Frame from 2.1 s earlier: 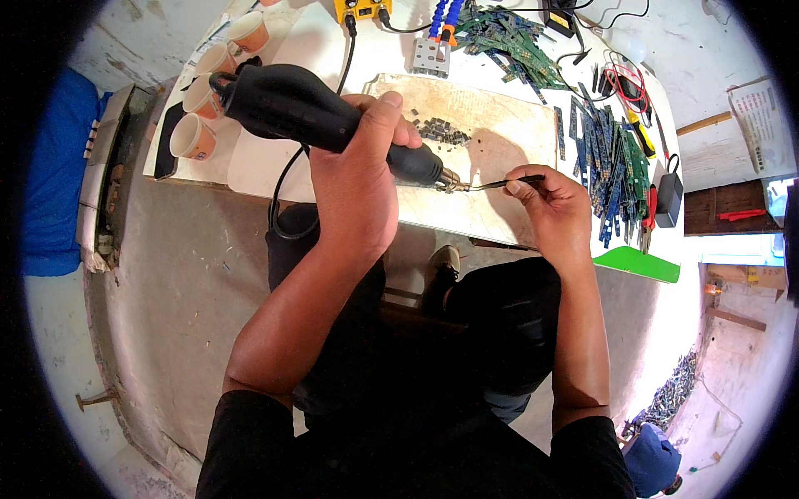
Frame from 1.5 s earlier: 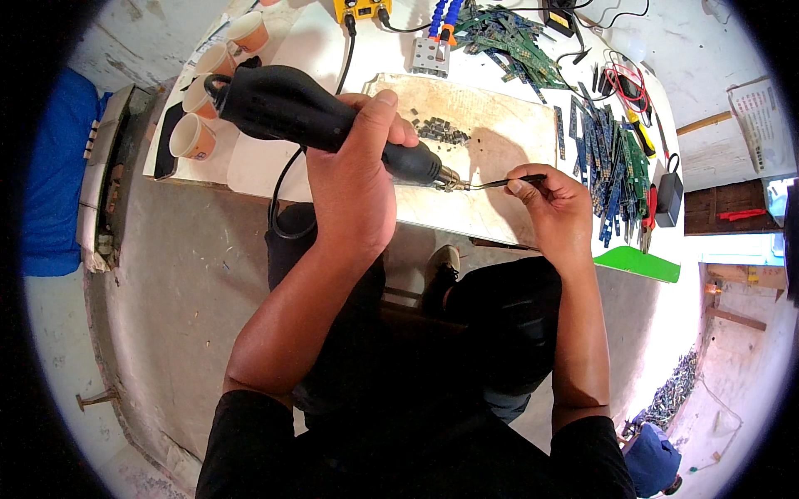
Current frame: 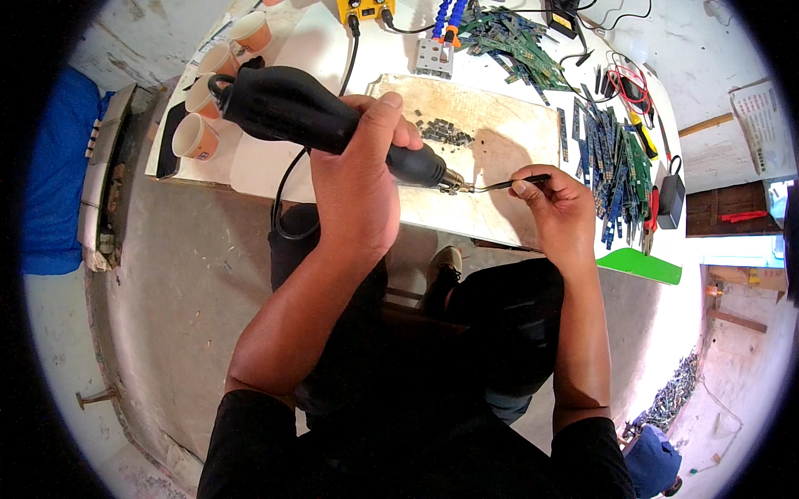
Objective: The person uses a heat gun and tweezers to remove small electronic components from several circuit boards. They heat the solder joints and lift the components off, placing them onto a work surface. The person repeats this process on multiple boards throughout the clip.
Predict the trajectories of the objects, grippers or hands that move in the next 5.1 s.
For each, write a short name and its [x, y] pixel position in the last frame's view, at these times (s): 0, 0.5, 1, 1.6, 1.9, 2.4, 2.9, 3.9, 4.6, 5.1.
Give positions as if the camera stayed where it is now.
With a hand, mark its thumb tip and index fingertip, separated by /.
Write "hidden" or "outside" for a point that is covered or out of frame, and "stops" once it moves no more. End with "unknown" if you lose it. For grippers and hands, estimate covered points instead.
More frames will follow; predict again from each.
black heat gun: [328, 125] [328, 125] [328, 124] [309, 134] [303, 136] [300, 138] [298, 136] [276, 142] [276, 142] [267, 142]
black tweezers: [512, 183] [513, 183] [513, 182] [504, 155] [501, 148] [530, 164] [522, 152] [485, 188] [462, 178] [464, 176]
left hand: [396, 103]/[386, 113] [394, 102]/[386, 115] [394, 103]/[385, 112] [358, 97]/[352, 105] [344, 98]/[337, 108] [334, 99]/[330, 110] [328, 98]/[326, 110] [306, 101]/[299, 113] [304, 100]/[297, 111] [294, 101]/[290, 112]
right hand: [516, 185]/[515, 178] [516, 185]/[515, 178] [516, 185]/[516, 177] [510, 159]/[510, 149] [500, 157]/[501, 146] [535, 166]/[533, 161] [527, 154]/[525, 149] [483, 193]/[484, 185] [468, 186]/[467, 177] [471, 186]/[467, 178]

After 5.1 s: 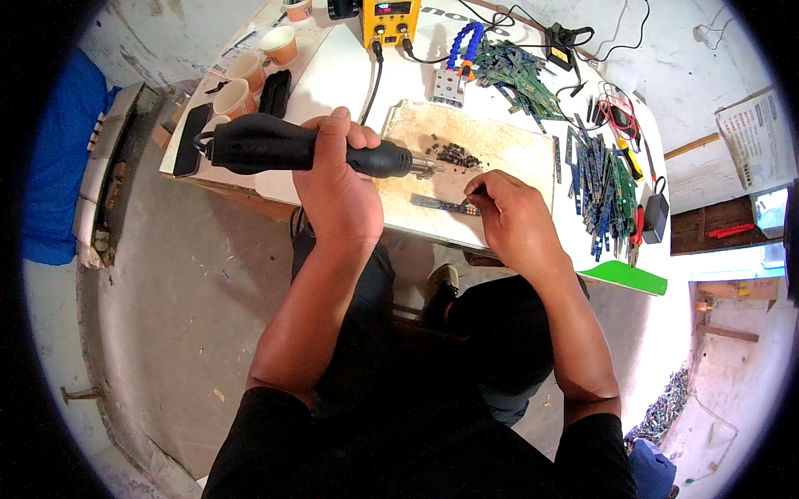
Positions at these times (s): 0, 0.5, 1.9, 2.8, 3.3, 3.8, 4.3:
black heat gun: [312, 150] [314, 151] [325, 152] [320, 151] [303, 156] [295, 161] [305, 166]
black tweezers: [474, 193] [569, 145] hidden hidden [590, 212] [499, 237] [493, 225]
blue circuit board strip: [446, 205] [527, 140] hidden hidden hidden hidden hidden
left hand: [340, 116]/[334, 125] [338, 117]/[332, 126] [337, 115]/[334, 132] [336, 118]/[333, 130] [317, 122]/[316, 131] [308, 125]/[316, 139] [316, 130]/[329, 147]
right hand: [480, 202]/[477, 195] [571, 151]/[573, 147] [626, 206]/[631, 210] [616, 188]/[624, 195] [577, 207]/[581, 202] [495, 237]/[493, 225] [484, 223]/[496, 227]

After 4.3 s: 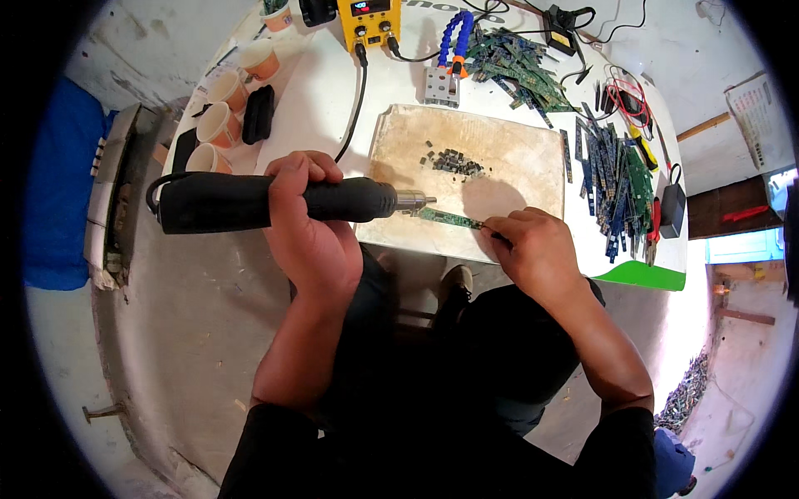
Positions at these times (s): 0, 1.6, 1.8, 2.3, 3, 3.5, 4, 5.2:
black tweezers: [499, 237] [493, 193] [493, 193] [481, 202] [480, 198] [498, 191] [502, 192] [459, 214]
left hand: [289, 162]/[306, 177] [329, 174]/[331, 191] [328, 175]/[330, 191] [328, 177]/[322, 182] [329, 173]/[326, 177] [326, 169]/[328, 182] [329, 169]/[327, 182] [325, 170]/[324, 172]
right hand: [490, 235]/[502, 239] [504, 196]/[503, 184] [503, 197]/[501, 185] [486, 205]/[486, 194] [486, 207]/[487, 187] [504, 193]/[504, 178] [507, 196]/[507, 184] [457, 221]/[459, 209]

